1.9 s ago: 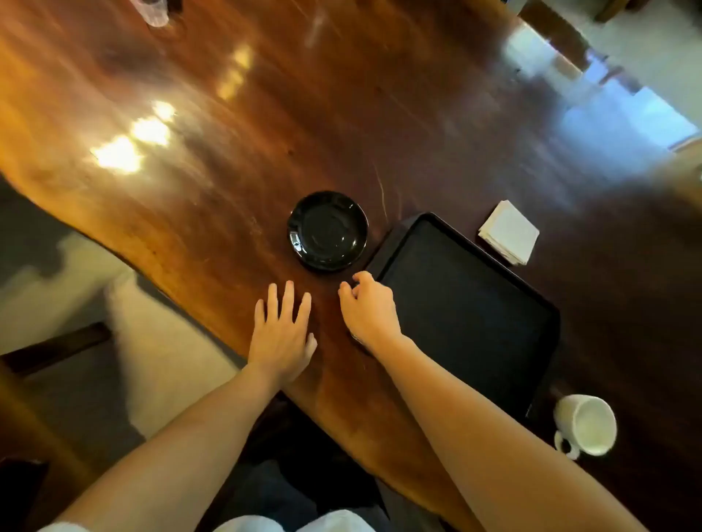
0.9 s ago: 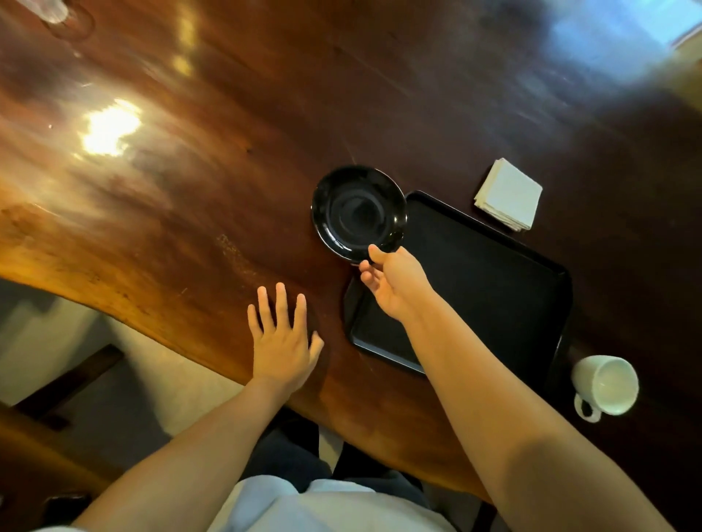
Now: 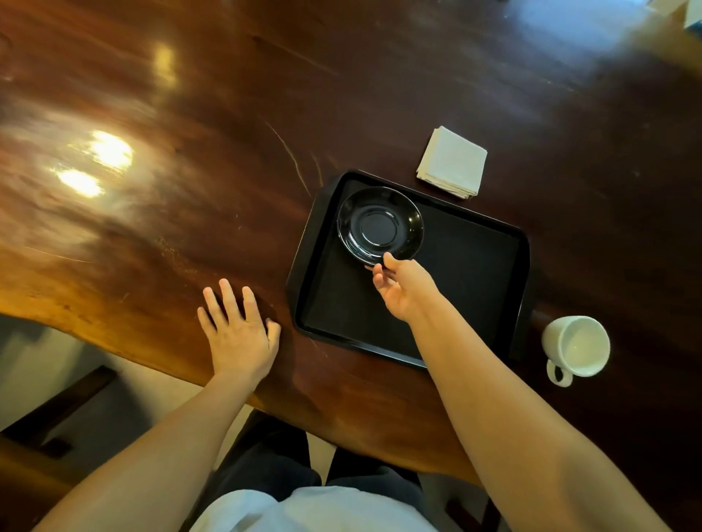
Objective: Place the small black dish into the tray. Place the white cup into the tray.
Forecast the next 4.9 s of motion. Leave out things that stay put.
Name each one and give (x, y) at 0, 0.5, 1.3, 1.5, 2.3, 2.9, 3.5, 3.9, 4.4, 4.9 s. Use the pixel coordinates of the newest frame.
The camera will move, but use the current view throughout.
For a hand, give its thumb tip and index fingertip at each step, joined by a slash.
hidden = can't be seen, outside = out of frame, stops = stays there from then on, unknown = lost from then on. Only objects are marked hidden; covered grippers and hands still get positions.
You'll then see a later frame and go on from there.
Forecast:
white cup: (576, 347) (576, 347) (576, 347) (576, 347) (578, 344) (581, 338) (543, 284) (494, 267) (484, 266) (484, 266)
left hand: (272, 320)/(244, 292) (273, 321)/(244, 293) (312, 368)/(280, 340) (344, 379)/(309, 355) (367, 386)/(331, 361) (369, 383)/(331, 360) (371, 384)/(334, 362) (370, 382)/(332, 361) (367, 384)/(331, 364) (365, 383)/(329, 366)
right hand: (381, 260)/(383, 255) (384, 269)/(386, 269) (448, 325)/(437, 317) (515, 358)/(498, 359) (575, 367)/(555, 369) (580, 356)/(566, 357) (543, 308)/(534, 308) (496, 287)/(491, 289) (493, 279)/(491, 295) (487, 195)/(485, 205)

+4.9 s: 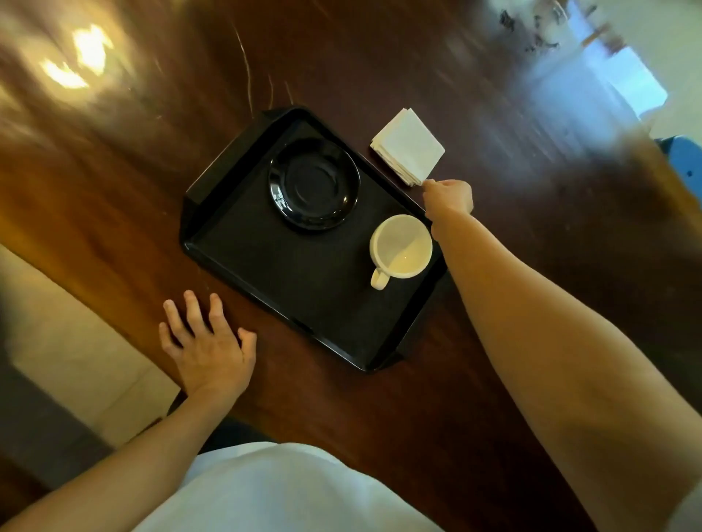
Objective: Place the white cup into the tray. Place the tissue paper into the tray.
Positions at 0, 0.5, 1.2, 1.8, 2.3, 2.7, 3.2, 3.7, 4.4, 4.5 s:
white cup: (400, 248) (400, 248) (400, 248) (400, 248) (400, 248) (400, 248) (400, 248) (431, 254) (438, 250) (438, 250)
stack of white tissue paper: (408, 146) (407, 144) (405, 189) (333, 293) (311, 282) stops
left hand: (241, 331)/(209, 302) (238, 329)/(206, 301) (225, 342)/(192, 309) (241, 338)/(214, 299) (235, 344)/(211, 303) (237, 343)/(213, 303) (237, 341)/(211, 302) (240, 341)/(212, 302) stops
right hand: (427, 183)/(422, 192) (401, 168)/(414, 177) (410, 219)/(421, 207) (352, 314)/(359, 296) (340, 292)/(342, 279) (358, 301)/(363, 278) (377, 286)/(375, 283) (410, 286)/(411, 282) (378, 300)/(372, 297) (370, 283)/(364, 283)

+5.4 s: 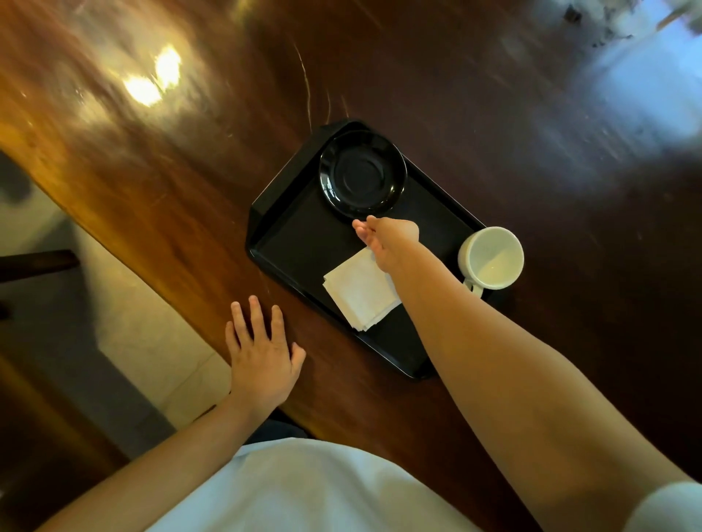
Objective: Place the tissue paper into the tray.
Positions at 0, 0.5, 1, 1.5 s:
stack of white tissue paper: (362, 289) (362, 289) (368, 276) (390, 266)
right hand: (370, 223)/(371, 221) (404, 261)/(409, 250) (389, 295)/(400, 285) (404, 308)/(412, 307)

